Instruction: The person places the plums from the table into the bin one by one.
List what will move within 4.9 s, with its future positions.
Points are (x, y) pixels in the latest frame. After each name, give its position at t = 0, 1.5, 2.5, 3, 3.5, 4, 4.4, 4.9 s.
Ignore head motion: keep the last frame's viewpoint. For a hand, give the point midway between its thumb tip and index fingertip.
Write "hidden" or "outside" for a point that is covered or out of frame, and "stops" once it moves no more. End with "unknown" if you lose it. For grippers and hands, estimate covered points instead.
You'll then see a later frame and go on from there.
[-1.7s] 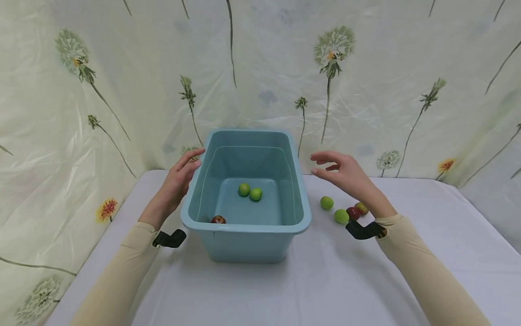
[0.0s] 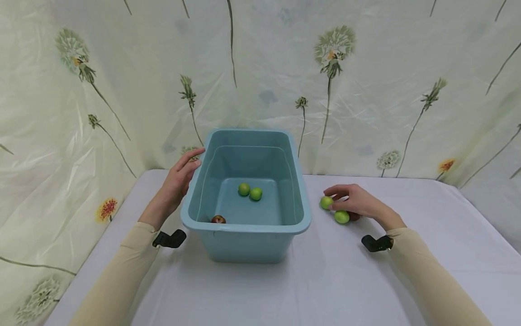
green plum: (326, 203) (325, 192) (323, 182) (324, 175) (321, 168) (317, 157) (311, 151) (297, 145)
right hand: (334, 199) (331, 190) (330, 181) (331, 174) (329, 167) (325, 156) (319, 151) (306, 145)

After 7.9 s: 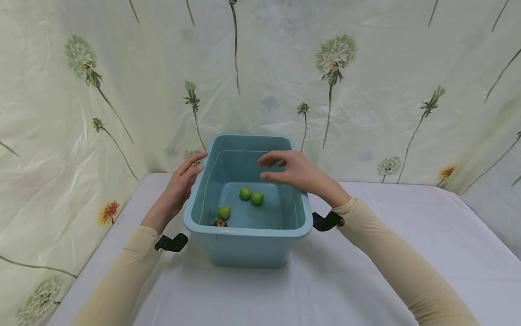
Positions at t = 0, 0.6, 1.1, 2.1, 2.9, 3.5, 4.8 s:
right hand: (270, 171) (285, 164) (298, 161) (322, 171) (343, 178) (361, 187) (370, 211)

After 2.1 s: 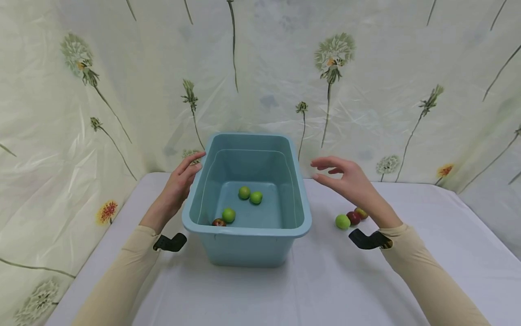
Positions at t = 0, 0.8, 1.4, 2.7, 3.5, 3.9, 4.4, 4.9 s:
yellow-red plum: (361, 213) (361, 213) (361, 213) (362, 212) (362, 209) (359, 204) (350, 198) (342, 193)
right hand: (321, 170) (342, 177) (359, 186) (369, 210) (368, 207) (366, 202) (357, 197) (348, 192)

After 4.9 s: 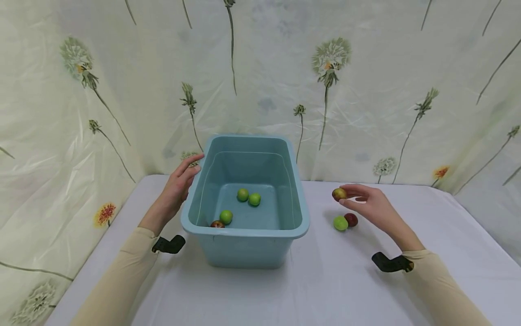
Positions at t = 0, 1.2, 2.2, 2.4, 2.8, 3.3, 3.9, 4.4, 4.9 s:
yellow-red plum: (339, 195) (323, 182) (316, 166) (314, 163) (309, 157) (301, 148) (281, 144) (266, 151) (254, 163)
right hand: (346, 193) (331, 181) (325, 166) (323, 163) (318, 157) (311, 150) (292, 145) (276, 152) (264, 164)

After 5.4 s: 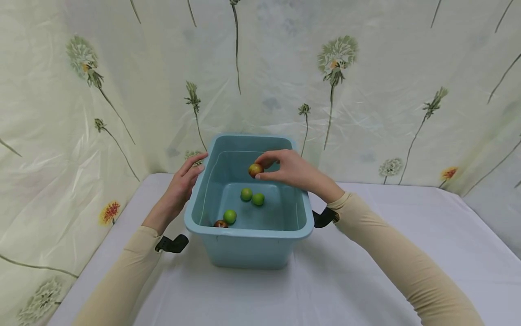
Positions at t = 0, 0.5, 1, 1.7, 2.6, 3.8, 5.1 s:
yellow-red plum: (256, 170) (253, 206) stops
right hand: (266, 173) (267, 172) (267, 170) (282, 162) (313, 160) (345, 176) (359, 199)

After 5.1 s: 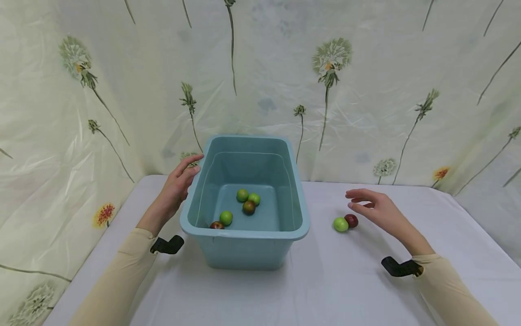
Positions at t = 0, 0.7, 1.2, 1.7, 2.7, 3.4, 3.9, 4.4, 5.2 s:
dark red plum: (351, 221) (351, 221) (351, 220) (352, 220) (347, 199) (329, 190) (321, 181) (319, 172) (308, 155)
right hand: (354, 199) (358, 213) (357, 217) (357, 218) (353, 198) (337, 189) (330, 180) (327, 171) (318, 156)

